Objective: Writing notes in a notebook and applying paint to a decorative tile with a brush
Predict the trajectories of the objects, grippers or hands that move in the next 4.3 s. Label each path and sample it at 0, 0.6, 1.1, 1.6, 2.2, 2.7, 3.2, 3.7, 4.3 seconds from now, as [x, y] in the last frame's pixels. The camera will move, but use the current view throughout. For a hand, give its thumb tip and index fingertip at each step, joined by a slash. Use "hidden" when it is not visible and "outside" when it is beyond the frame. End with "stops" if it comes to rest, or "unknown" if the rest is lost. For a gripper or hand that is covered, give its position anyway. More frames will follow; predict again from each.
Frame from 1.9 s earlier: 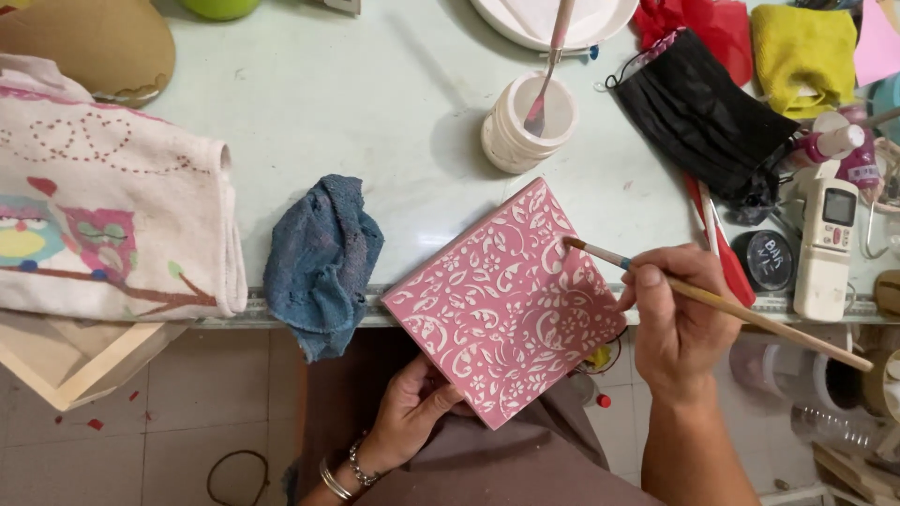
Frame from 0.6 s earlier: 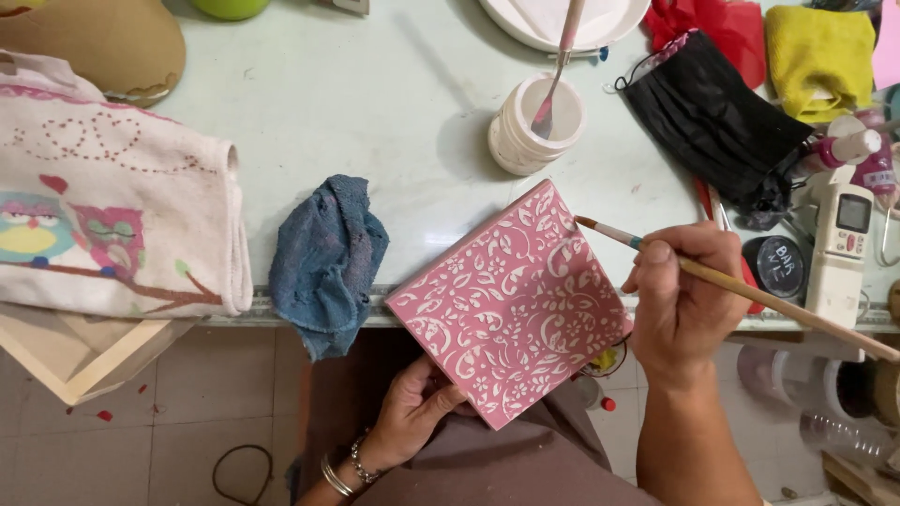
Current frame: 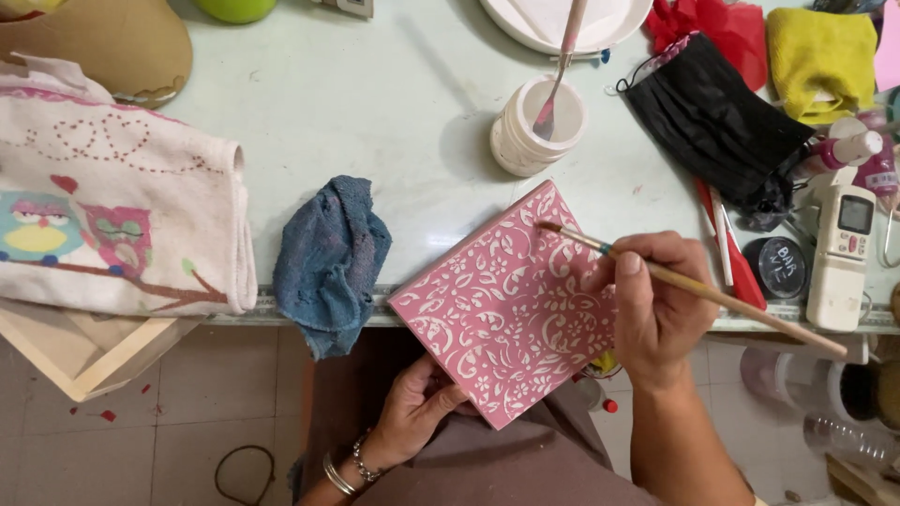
wooden-handled paintbrush: [690, 285] [690, 268] [689, 292] [683, 336] [714, 329] [707, 319] [733, 330] [740, 329] [744, 304]
right hand: [636, 252]/[630, 250] [642, 233]/[637, 228] [637, 253]/[629, 246] [633, 295]/[630, 293] [658, 296]/[649, 293] [653, 289]/[646, 292] [671, 293]/[663, 291] [676, 287]/[666, 291] [692, 272]/[683, 272]

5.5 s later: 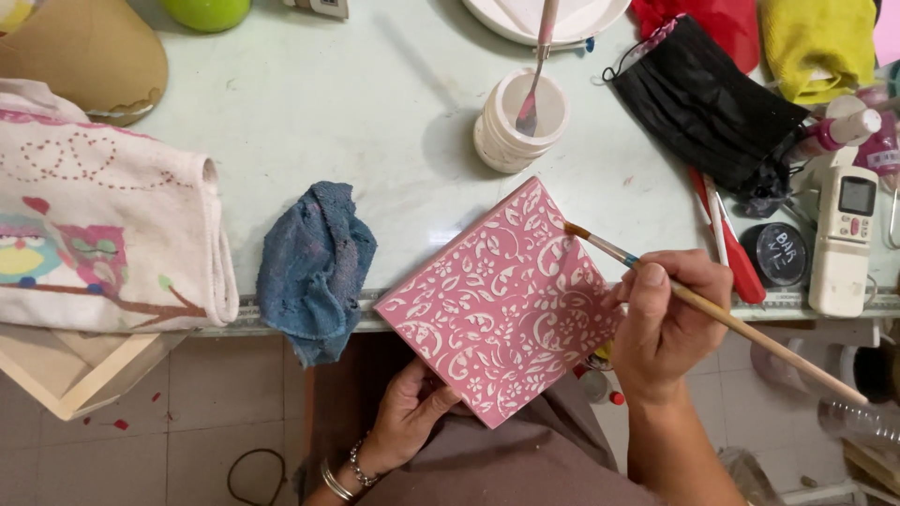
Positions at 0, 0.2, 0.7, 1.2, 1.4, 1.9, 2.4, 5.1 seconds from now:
wooden-handled paintbrush: [714, 312] [696, 304] [713, 311] [653, 338] [660, 315] [653, 321] [648, 323] [704, 169]
left hand: [455, 389]/[456, 351] [455, 390]/[457, 353] [457, 393]/[458, 358] [458, 395]/[463, 367] [459, 395]/[464, 365] [458, 395]/[463, 367] [457, 395]/[463, 368] outside
right hand: [661, 269]/[660, 271] [647, 267]/[644, 264] [653, 271]/[650, 267] [598, 302]/[597, 296] [607, 287]/[606, 279] [599, 282]/[594, 282] [591, 284]/[591, 277] [676, 156]/[670, 149]

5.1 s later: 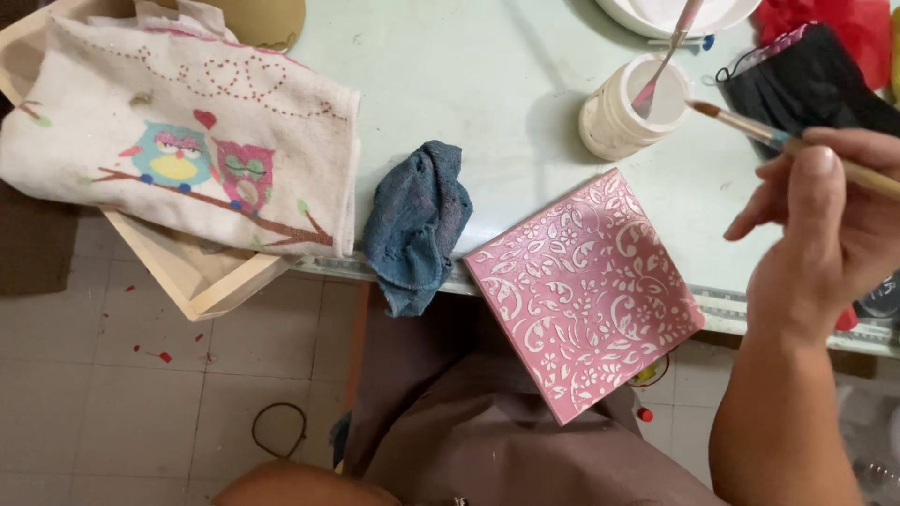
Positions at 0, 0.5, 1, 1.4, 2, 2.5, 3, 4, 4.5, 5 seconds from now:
wooden-handled paintbrush: [844, 167] [763, 344] [741, 359] [725, 378] [659, 402] [675, 388] [682, 392] [643, 402] [638, 406] [627, 406]
right hand: [816, 151]/[805, 145] [728, 322]/[728, 327] [703, 344]/[708, 331] [675, 355]/[677, 343] [623, 381]/[632, 372] [635, 367]/[643, 362] [631, 370]/[638, 362] [594, 384]/[596, 374] [596, 387]/[600, 377] [586, 390]/[589, 377]

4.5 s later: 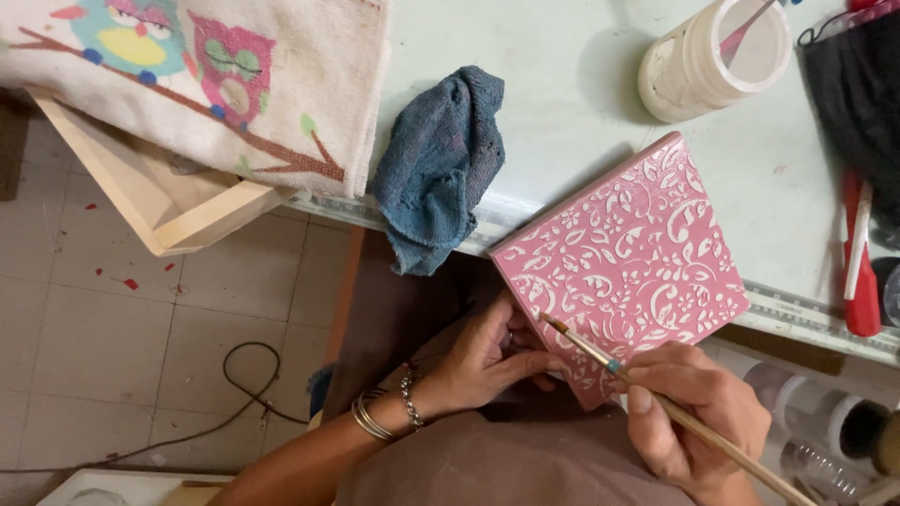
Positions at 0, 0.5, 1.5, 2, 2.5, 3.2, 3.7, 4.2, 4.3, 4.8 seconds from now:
wooden-handled paintbrush: [685, 417] [673, 417] [698, 423] [711, 421] [711, 425] [698, 428] [706, 431] [679, 417] [684, 412] [661, 416]
right hand: [637, 391]/[641, 378] [626, 393]/[630, 378] [656, 399]/[659, 389] [671, 390]/[674, 383] [674, 397]/[676, 385] [642, 399]/[643, 390] [666, 400]/[671, 393] [644, 386]/[656, 378] [652, 383]/[668, 378] [643, 393]/[651, 391]

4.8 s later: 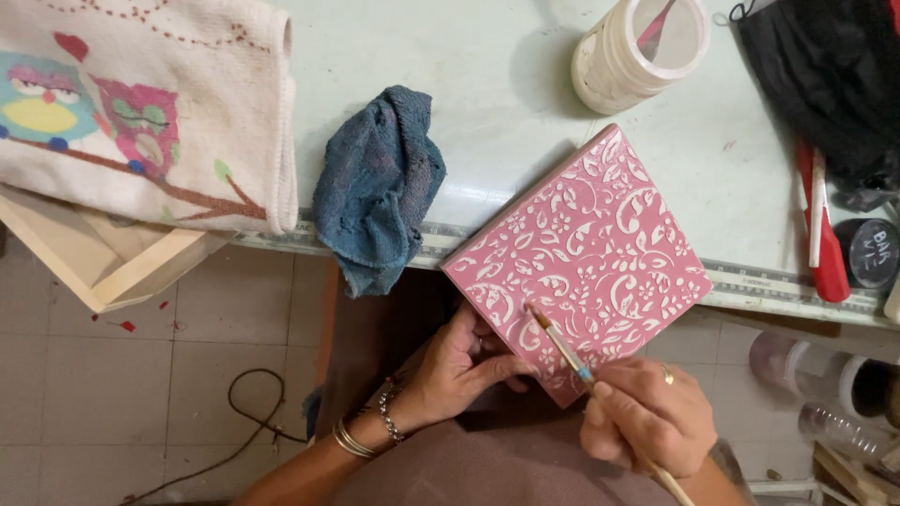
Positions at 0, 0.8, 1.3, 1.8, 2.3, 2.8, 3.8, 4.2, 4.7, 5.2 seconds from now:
wooden-handled paintbrush: [616, 412] [620, 400] [598, 409] [617, 405] [651, 395] [643, 397] [703, 381] [749, 360] [725, 350] [726, 351]
right hand: [598, 390]/[605, 388] [585, 376]/[599, 364] [571, 381]/[582, 380] [593, 383]/[612, 382] [612, 357]/[612, 350] [602, 351]/[609, 345] [647, 326]/[657, 322] [671, 302]/[674, 307] [653, 302]/[656, 308] [666, 309]/[668, 311]

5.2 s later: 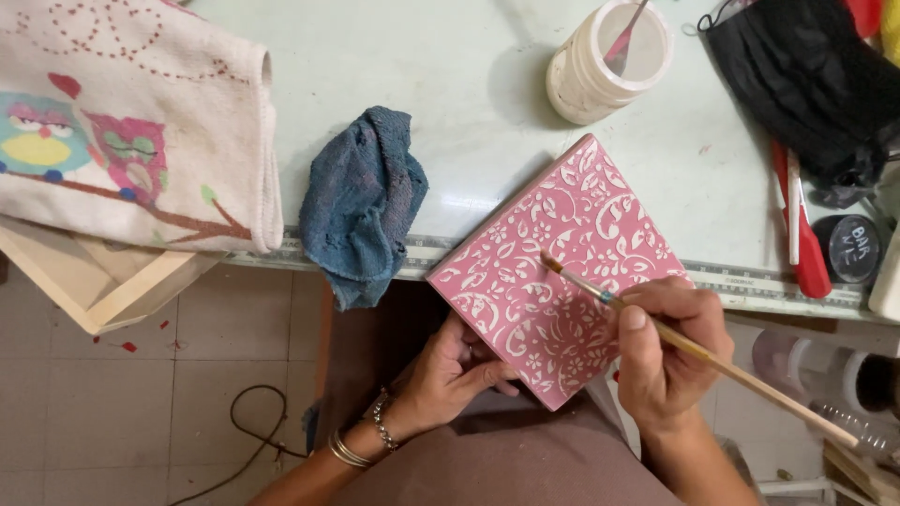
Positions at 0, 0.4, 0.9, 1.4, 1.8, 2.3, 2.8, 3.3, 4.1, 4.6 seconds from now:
wooden-handled paintbrush: [699, 350] [715, 366] [725, 380] [735, 357] [719, 343] [771, 262] [776, 278] [795, 297] [803, 302] [815, 291]
right hand: [640, 311]/[644, 313] [656, 313]/[661, 317] [664, 319]/[669, 320] [676, 302]/[685, 307] [673, 293]/[678, 299] [711, 245]/[717, 247] [693, 248]/[702, 253] [728, 264]/[742, 269] [727, 264]/[735, 264] [737, 253]/[744, 255]

